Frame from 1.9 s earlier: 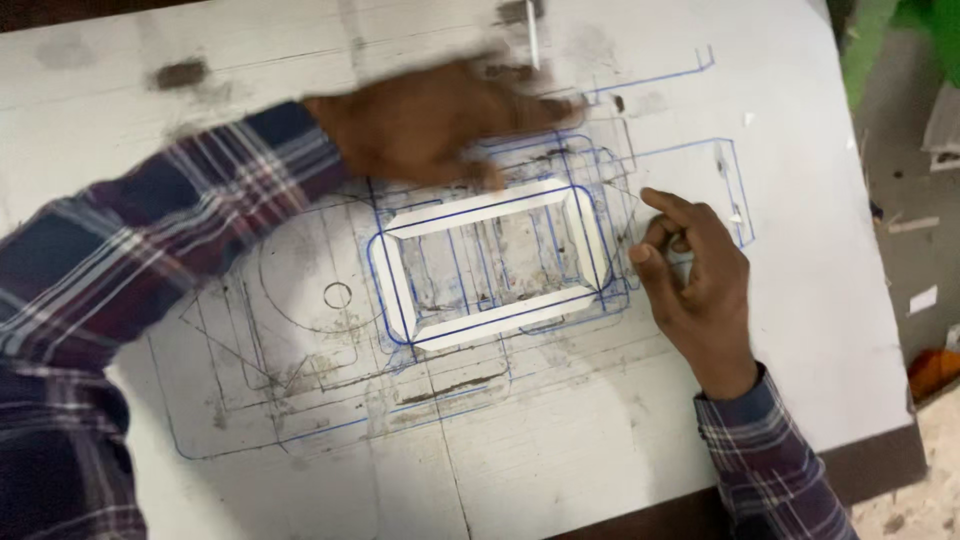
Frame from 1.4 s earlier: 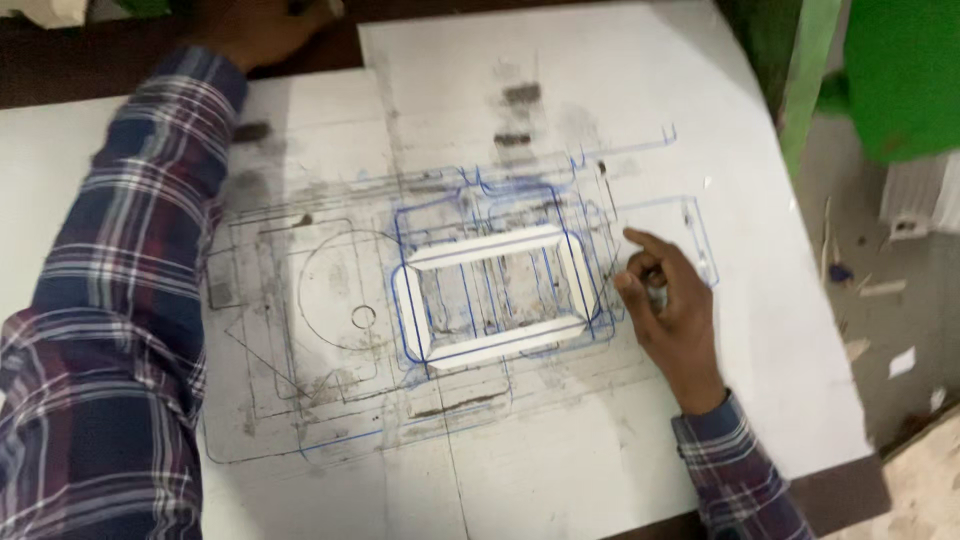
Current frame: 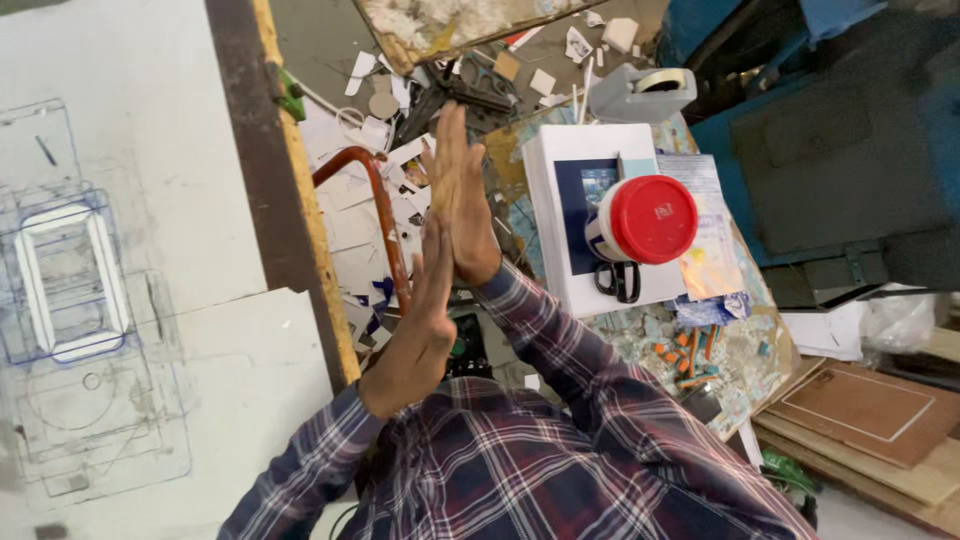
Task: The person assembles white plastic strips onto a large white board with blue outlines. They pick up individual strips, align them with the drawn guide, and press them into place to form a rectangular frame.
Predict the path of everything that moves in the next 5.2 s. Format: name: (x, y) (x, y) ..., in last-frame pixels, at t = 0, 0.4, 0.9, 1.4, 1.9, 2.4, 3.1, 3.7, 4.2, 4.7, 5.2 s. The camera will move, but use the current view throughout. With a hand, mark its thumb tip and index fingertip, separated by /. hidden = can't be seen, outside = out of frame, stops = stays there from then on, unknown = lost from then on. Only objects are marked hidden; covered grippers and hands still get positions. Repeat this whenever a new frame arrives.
left hand: (432, 311)/(432, 227) (432, 288)/(417, 237) (396, 279)/(386, 233) (436, 257)/(445, 190) (477, 279)/(493, 207) (457, 286)/(455, 216) (524, 236)/(518, 200) (442, 211)/(404, 153) (534, 279)/(518, 214) (472, 287)/(468, 211) (490, 336)/(491, 342)
right hand: (466, 170)/(437, 120) (444, 248)/(447, 160) (415, 263)/(412, 165) (465, 252)/(467, 175) (480, 234)/(474, 161) (458, 259)/(450, 191) (537, 262)/(495, 217) (505, 257)/(454, 243) (564, 184)/(518, 138) (491, 249)/(464, 200) (490, 244)/(479, 285)

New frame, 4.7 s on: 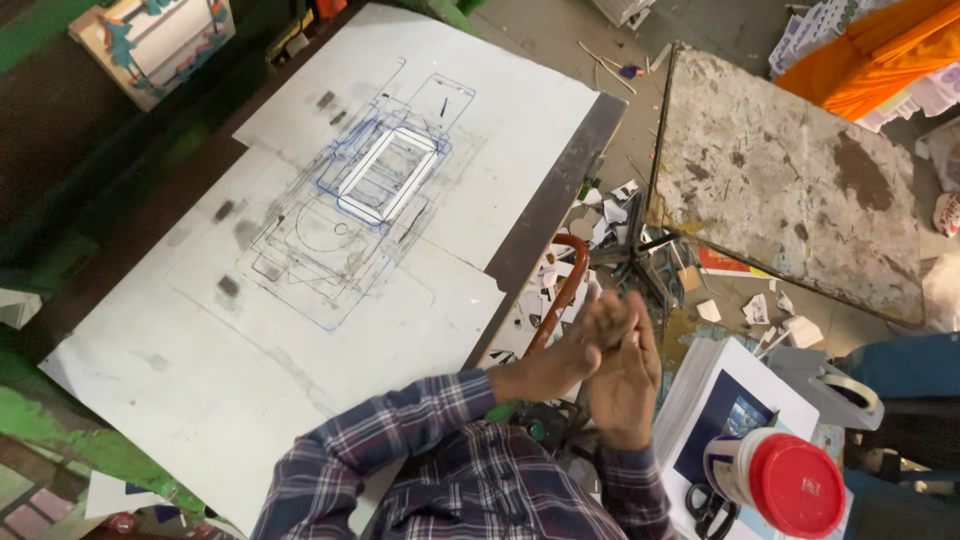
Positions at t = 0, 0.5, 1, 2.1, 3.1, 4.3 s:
left hand: (599, 355)/(621, 305) (578, 408)/(564, 423) (575, 400)/(571, 416) (557, 407)/(555, 455) (587, 425)/(598, 410) (527, 410)/(528, 398)
right hand: (633, 334)/(629, 294) (626, 337)/(597, 361) (594, 356)/(579, 316) (620, 363)/(596, 368) (609, 367)/(590, 367) (561, 338)/(548, 370)

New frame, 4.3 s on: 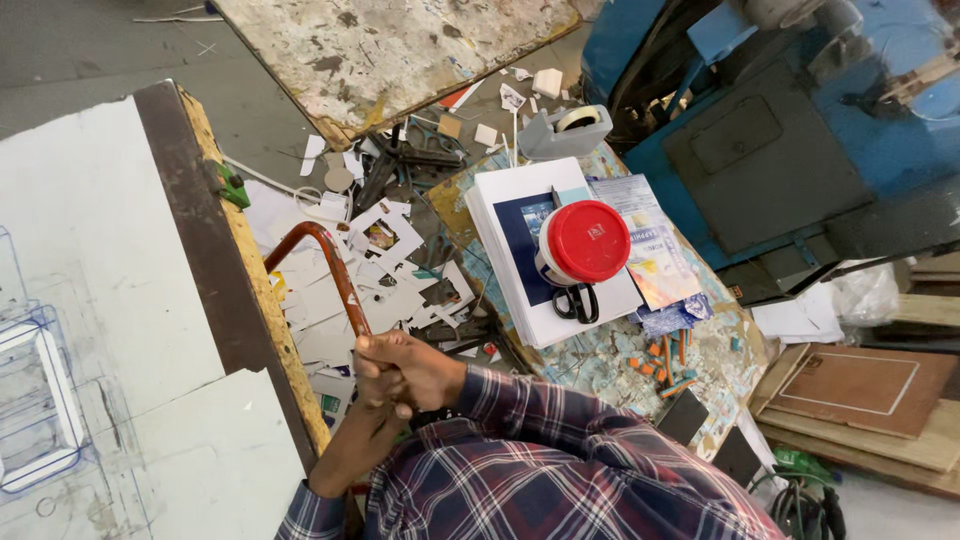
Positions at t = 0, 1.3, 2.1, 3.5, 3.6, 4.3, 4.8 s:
left hand: (407, 408)/(408, 391) (400, 411)/(411, 408) (399, 415)/(395, 369) (386, 415)/(366, 360) (384, 413)/(363, 360) (407, 404)/(384, 356) (378, 365)/(349, 306)
right hand: (368, 340)/(380, 374) (390, 324)/(391, 357) (372, 348)/(369, 372) (380, 355)/(373, 341) (378, 357)/(364, 346) (387, 342)/(382, 365) (396, 392)/(377, 344)

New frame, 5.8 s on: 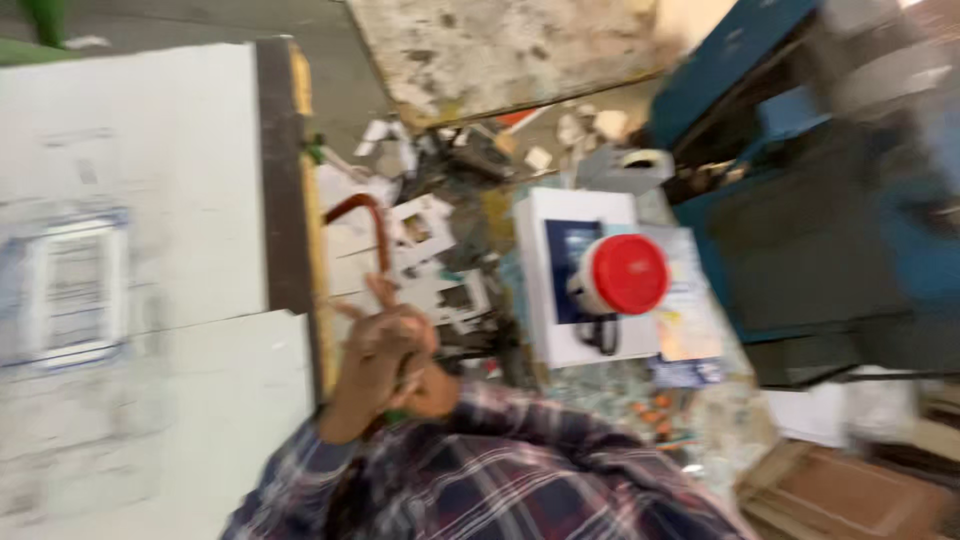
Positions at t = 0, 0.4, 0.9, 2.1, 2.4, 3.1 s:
white tub with red lid: (619, 276) (619, 276) (619, 276) (701, 273) (797, 280) (719, 230)
left hand: (347, 355)/(334, 309) (390, 391)/(362, 333) (433, 308)/(439, 296) (432, 316)/(435, 283) (433, 294)/(429, 264) (485, 259)/(482, 237)
right hand: (388, 406)/(365, 381) (433, 395)/(401, 362) (449, 397)/(442, 387) (665, 301)/(706, 269) (772, 309)/(816, 285) (672, 232)/(695, 224)

